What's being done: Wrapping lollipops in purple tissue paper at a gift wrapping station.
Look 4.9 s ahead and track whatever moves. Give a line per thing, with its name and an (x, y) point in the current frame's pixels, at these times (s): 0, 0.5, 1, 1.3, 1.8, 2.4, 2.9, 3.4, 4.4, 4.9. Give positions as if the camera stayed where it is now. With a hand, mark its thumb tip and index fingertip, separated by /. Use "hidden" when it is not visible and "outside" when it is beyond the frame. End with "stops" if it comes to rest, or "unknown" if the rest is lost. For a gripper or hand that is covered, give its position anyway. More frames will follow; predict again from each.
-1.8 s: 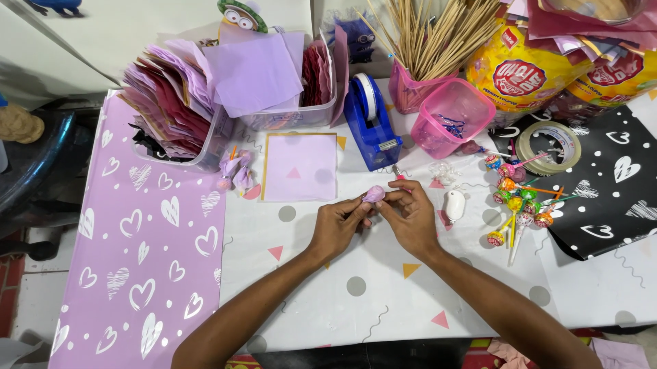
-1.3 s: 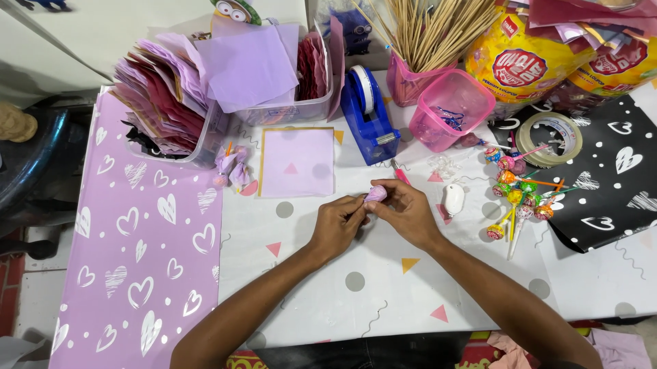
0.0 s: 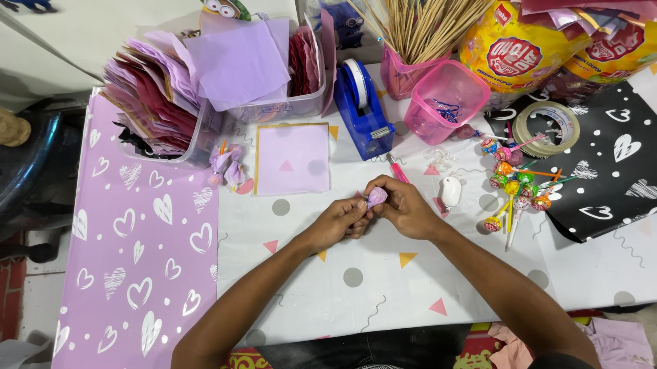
lollipop wrapped in purple tissue: (376, 197) (375, 198) (374, 196) (373, 195) (371, 197) (367, 193) (367, 191) stops
left hand: (364, 200)/(367, 218) (362, 202)/(366, 219) (361, 199)/(365, 221) (359, 195)/(364, 217) (354, 193)/(362, 226) (361, 197)/(367, 221) (357, 197)/(361, 219) (358, 197)/(359, 210) (361, 195)/(360, 203) (362, 196)/(364, 196)

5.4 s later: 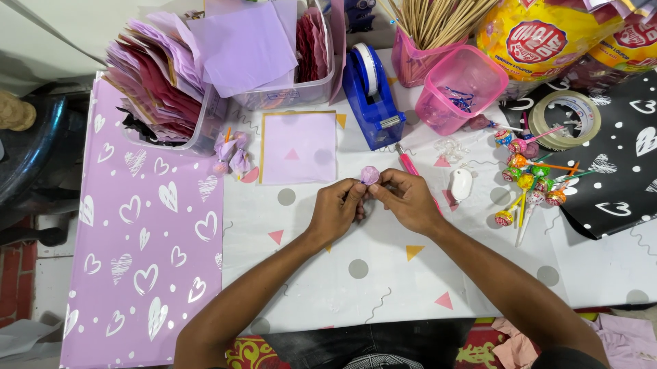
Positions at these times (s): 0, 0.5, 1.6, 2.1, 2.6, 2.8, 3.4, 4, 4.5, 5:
lollipop wrapped in purple tissue: (370, 176) (376, 185) (373, 180) (374, 182) (373, 182) (374, 181) (373, 181) (375, 183) (380, 187) (383, 190)
thin metallic twist tie: hidden hidden hidden hidden hidden (437, 76) (450, 59) (385, 170) hidden hidden
left hand: (363, 183)/(368, 200) (364, 187)/(367, 205) (364, 185)/(363, 205) (364, 186)/(363, 205) (364, 186)/(363, 205) (365, 185)/(364, 204) (363, 185)/(364, 204) (363, 185)/(367, 202) (372, 190)/(367, 206) (373, 194)/(366, 210)
right hand: (372, 186)/(372, 190) (384, 188)/(380, 185) (476, 79)/(477, 76) (442, 98)/(430, 102) (431, 97)/(423, 97) (435, 84)/(434, 78) (451, 64)/(444, 63) (386, 178)/(371, 176) (379, 195)/(374, 169) (375, 205)/(369, 183)

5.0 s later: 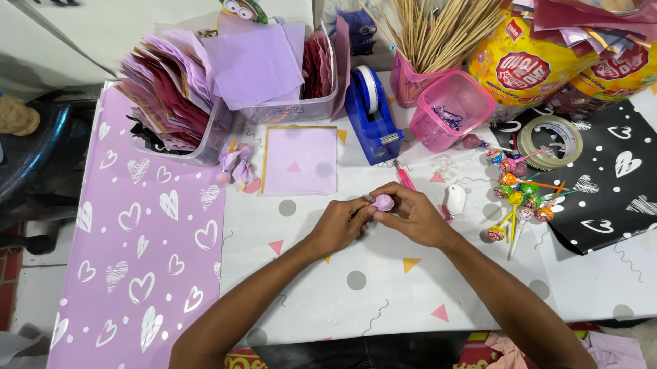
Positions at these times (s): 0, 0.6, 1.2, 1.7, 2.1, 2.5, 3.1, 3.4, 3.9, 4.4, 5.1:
lollipop wrapped in purple tissue: (383, 203) (384, 205) (377, 197) (375, 195) (376, 194) (375, 193) (374, 191) (374, 191) (373, 191) (372, 189) (369, 188)
left hand: (374, 207)/(366, 222) (371, 208)/(369, 219) (370, 203)/(368, 215) (369, 204)/(368, 208) (369, 204)/(368, 202) (369, 203)/(371, 201) (366, 200)/(372, 199) (367, 202)/(372, 202) (364, 200)/(372, 200) stops
right hand: (375, 217)/(370, 196) (373, 211)/(374, 208) (374, 209)/(372, 186) (374, 207)/(371, 198) (374, 206)/(375, 193) (376, 206)/(373, 200) (375, 204)/(375, 200) (376, 201)/(376, 203) (377, 205)/(377, 208) (375, 206)/(380, 204) (373, 198)/(373, 199)

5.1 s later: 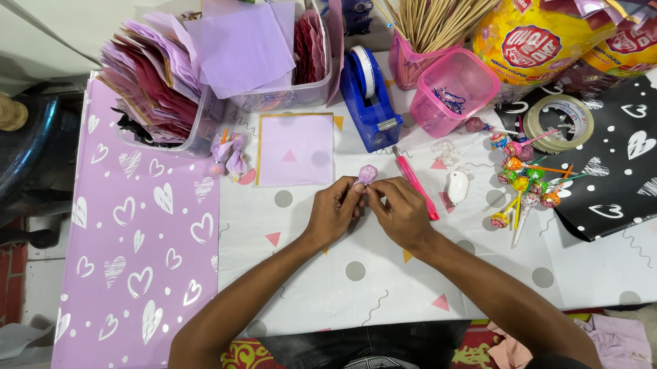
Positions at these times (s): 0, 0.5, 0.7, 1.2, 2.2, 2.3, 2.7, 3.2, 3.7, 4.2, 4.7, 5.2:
lollipop wrapped in purple tissue: (366, 176) (366, 177) (368, 178) (368, 180) (363, 174) (363, 174) (363, 173) (364, 174) (364, 174) (370, 192) (355, 171) (359, 171)
left hand: (359, 185)/(367, 189) (361, 185)/(368, 184) (361, 187)/(368, 184) (360, 187)/(365, 185) (355, 181)/(359, 181) (354, 181)/(359, 181) (354, 180)/(359, 184) (357, 180)/(362, 186) (357, 180)/(361, 189) (360, 193)/(364, 193) (349, 179)/(353, 184) (352, 179)/(358, 186)

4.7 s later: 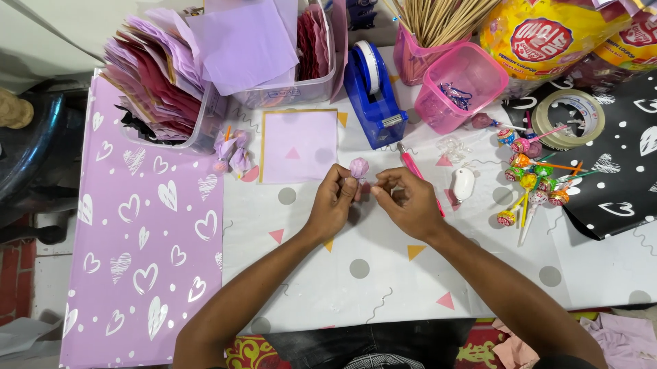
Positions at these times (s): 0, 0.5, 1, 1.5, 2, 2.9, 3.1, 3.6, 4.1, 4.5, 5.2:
lollipop wrapped in purple tissue: (358, 169) (363, 169) (365, 171) (371, 189) (365, 171) (363, 170) (365, 170) (367, 173) (373, 186) stops
thin metallic twist tie: (370, 184) (369, 184) (368, 184) (367, 183) (366, 182) (370, 183) (368, 182) (364, 183) (387, 179) (390, 186) hidden
left hand: (352, 177)/(356, 182) (356, 177)/(362, 184) (358, 179)/(363, 185) (365, 191)/(366, 191) (358, 179)/(363, 184) (355, 178)/(361, 184) (359, 179)/(364, 183) (358, 179)/(361, 182) (363, 186)/(365, 196) stops
right hand: (377, 189)/(378, 180) (368, 183)/(369, 181) (369, 182)/(370, 184) (376, 198)/(373, 202) (372, 185)/(370, 184) (375, 186)/(375, 176) (370, 186)/(372, 181) (371, 185)/(372, 186) (371, 189)/(365, 175) stops

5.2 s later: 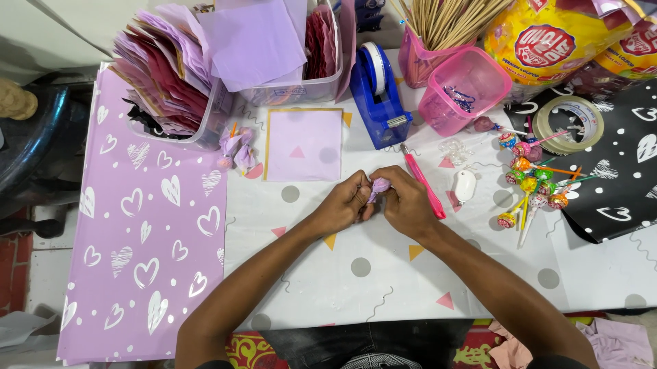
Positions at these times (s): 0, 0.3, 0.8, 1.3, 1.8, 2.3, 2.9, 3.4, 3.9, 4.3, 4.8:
lollipop wrapped in purple tissue: (379, 188) (374, 174) (353, 160) (362, 168) (352, 164) (252, 133) (256, 137) (255, 143) stops
purple tissue square with gold edges: (303, 145) (303, 145) (303, 145) (303, 145) (303, 145) (303, 145) (303, 145) (308, 140) (326, 131) (358, 164) (370, 182)
left hand: (369, 186)/(370, 197) (362, 176)/(371, 181) (356, 166)/(360, 168) (369, 173)/(372, 185) (352, 175)/(349, 164) (257, 146)/(249, 145) (260, 145)/(243, 144) (322, 191)/(316, 155) (318, 149)/(315, 145) (339, 156)/(328, 144) (329, 150)/(335, 167)
right hand: (386, 181)/(372, 179) (387, 181)/(379, 161) (374, 188)/(378, 186) (364, 199)/(365, 202) (371, 192)/(373, 207) (368, 195)/(370, 207) (368, 193)/(370, 206) (370, 195)/(369, 201) (376, 187)/(374, 189) (392, 171)/(385, 162) (388, 192)/(391, 184)

